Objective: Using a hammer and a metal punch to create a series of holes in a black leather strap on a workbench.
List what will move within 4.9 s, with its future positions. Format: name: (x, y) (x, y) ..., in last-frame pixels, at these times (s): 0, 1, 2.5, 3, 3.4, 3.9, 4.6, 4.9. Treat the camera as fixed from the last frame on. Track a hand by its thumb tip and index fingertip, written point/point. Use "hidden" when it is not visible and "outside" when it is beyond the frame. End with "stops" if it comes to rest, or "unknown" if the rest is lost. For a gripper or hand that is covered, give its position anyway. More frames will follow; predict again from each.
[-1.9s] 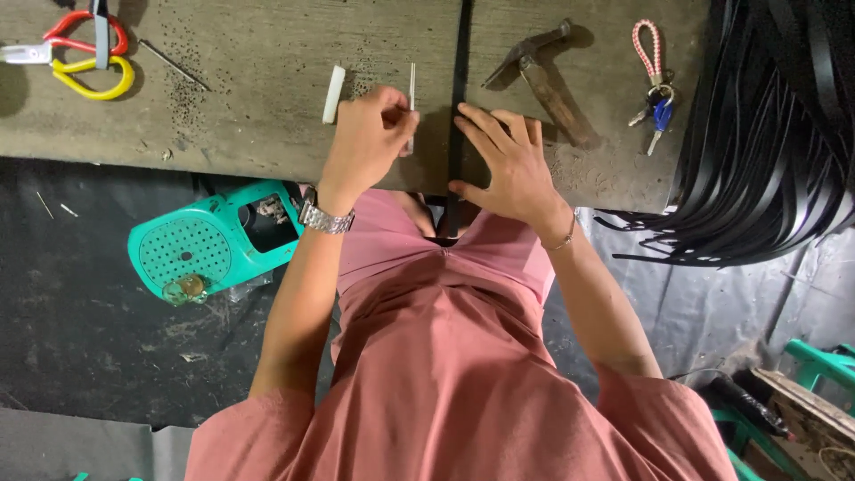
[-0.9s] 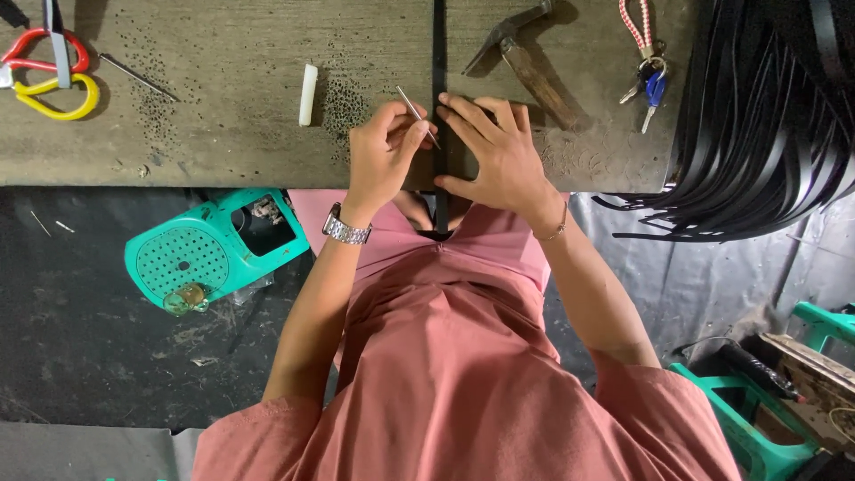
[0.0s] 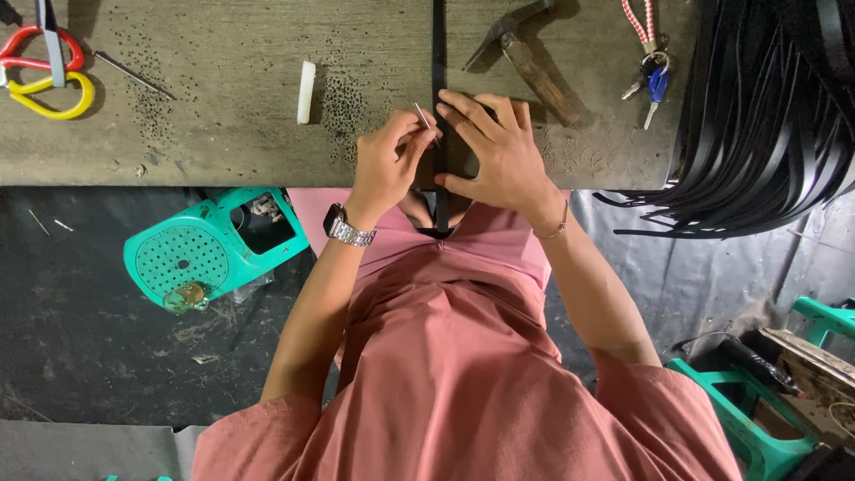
claw hammer with wooden handle: (525, 63) (533, 69) (553, 72) (553, 72) (553, 72) (553, 72) (555, 78) (501, 146)
thin metal hole punch: (427, 123) (441, 140) (437, 131) (413, 112) (421, 112) (423, 113) (439, 121) (438, 127)
left hand: (429, 129)/(431, 122) (438, 145)/(446, 139) (437, 135)/(439, 136) (414, 115)/(420, 117) (424, 115)/(431, 117) (426, 118)/(434, 120) (430, 128)/(440, 129) (427, 124)/(438, 132)
right hand: (438, 176)/(441, 111) (522, 84)/(542, 78) (453, 145)/(442, 117) (444, 158)/(446, 123) (446, 158)/(452, 126) (449, 160)/(448, 123) (544, 95)/(568, 89) (496, 172)/(512, 162)

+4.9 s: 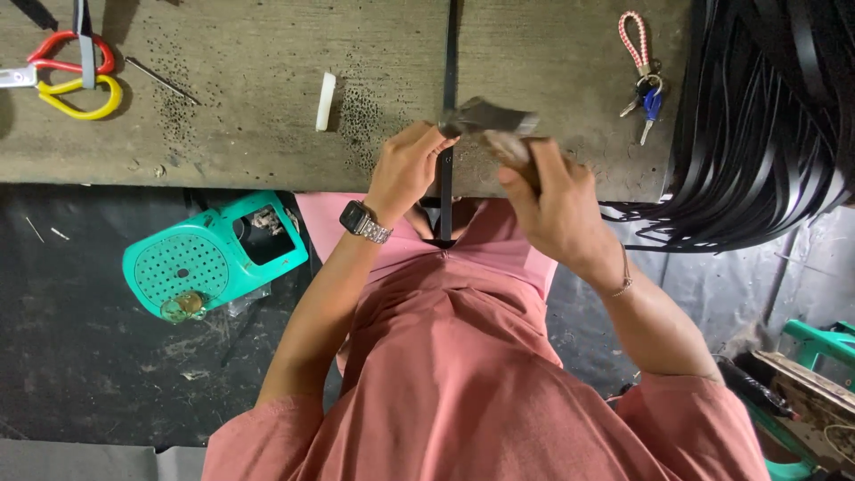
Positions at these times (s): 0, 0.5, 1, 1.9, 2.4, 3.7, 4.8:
claw hammer with wooden handle: (512, 151) (515, 133) (533, 88) (533, 88) (533, 88) (540, 140) (533, 106)
thin metal hole punch: (449, 136) (454, 132) (451, 134) (421, 111) (441, 133) (456, 149) (454, 147)
left hand: (439, 133)/(449, 141) (447, 137)/(448, 143) (447, 141)/(454, 137) (427, 117)/(427, 111) (447, 142)/(451, 136) (449, 152)/(454, 156) (454, 153)/(454, 155)
right hand: (507, 175)/(519, 168) (511, 157)/(530, 149) (505, 125)/(513, 95) (444, 179)/(468, 163) (444, 177)/(460, 140) (537, 172)/(547, 174) (491, 145)/(500, 123)

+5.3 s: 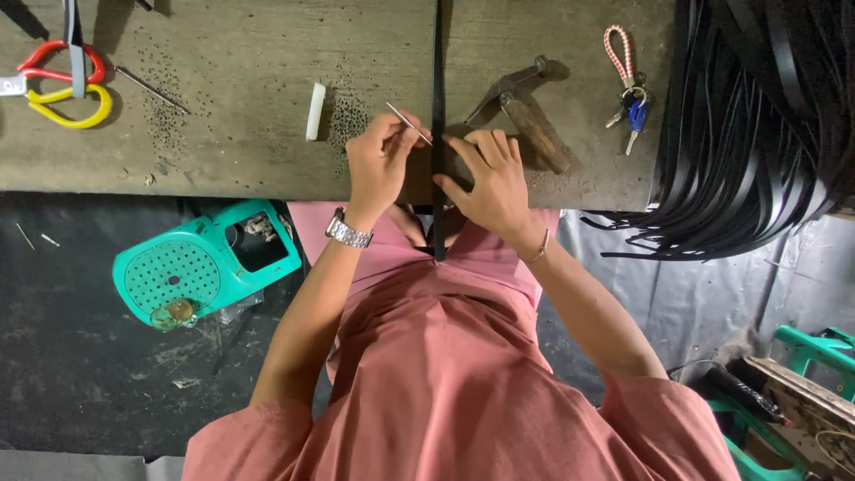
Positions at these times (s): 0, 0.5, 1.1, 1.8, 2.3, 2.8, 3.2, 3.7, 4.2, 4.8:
claw hammer with wooden handle: (522, 115) (522, 115) (522, 115) (510, 163) (487, 155) (527, 107) stops
thin metal hole punch: (410, 124) (424, 130) (428, 133) (437, 142) (433, 145) (441, 142) (387, 100) (420, 124) (424, 124) (438, 139)
left hand: (414, 124)/(416, 123) (426, 135)/(435, 137) (430, 138)/(438, 140) (430, 144)/(437, 152) (434, 145)/(437, 153) (438, 145)/(441, 148) (398, 108)/(409, 115) (423, 126)/(430, 132) (426, 128)/(434, 133) (422, 140)/(435, 144)
right hand: (436, 174)/(449, 142) (438, 175)/(446, 140) (441, 174)/(454, 147) (494, 189)/(514, 188) (483, 181)/(502, 169) (515, 137)/(518, 105) (434, 168)/(441, 132) (431, 177)/(444, 137) (430, 176)/(445, 137) (523, 134)/(542, 127)

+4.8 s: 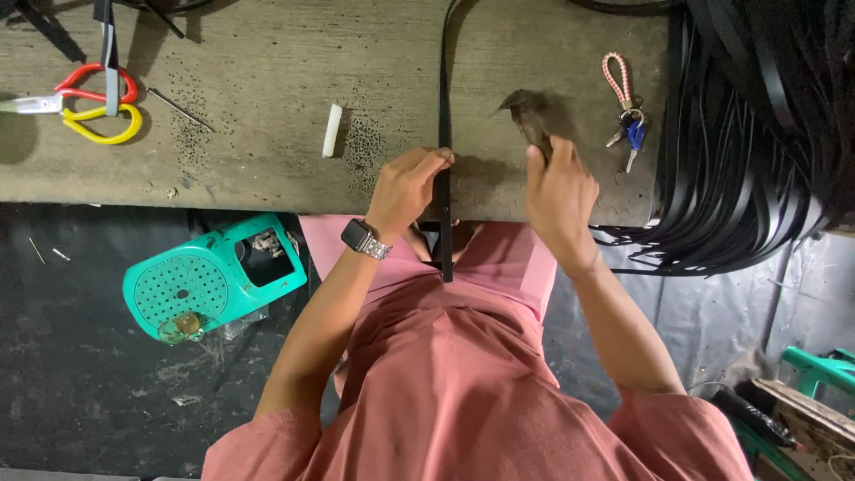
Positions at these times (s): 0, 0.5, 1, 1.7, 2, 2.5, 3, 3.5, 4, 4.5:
claw hammer with wooden handle: (536, 131) (510, 174) (535, 126) stops
thin metal hole punch: (448, 158) (448, 156) (446, 156) (418, 134) (431, 143) (431, 135) (431, 136) (433, 138) (440, 145) (435, 138)
left hand: (432, 159)/(445, 162) (435, 159)/(448, 163) (440, 157)/(448, 161) (421, 132)/(429, 139) (435, 147)/(443, 150) (433, 139)/(441, 141) (434, 139)/(444, 141) (439, 143)/(446, 144) (442, 149)/(447, 155) (438, 145)/(447, 148)
right hand: (528, 153)/(546, 147) (506, 200)/(520, 201) (531, 144)/(550, 131) (442, 186)/(450, 155) (440, 191)/(459, 158) stops

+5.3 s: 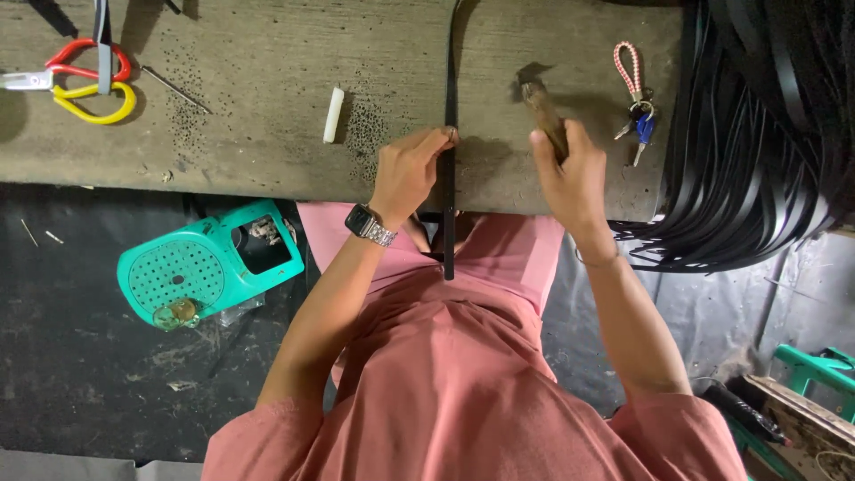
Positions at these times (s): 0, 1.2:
right hand: (541, 134)/(554, 138) (528, 136)/(545, 106)

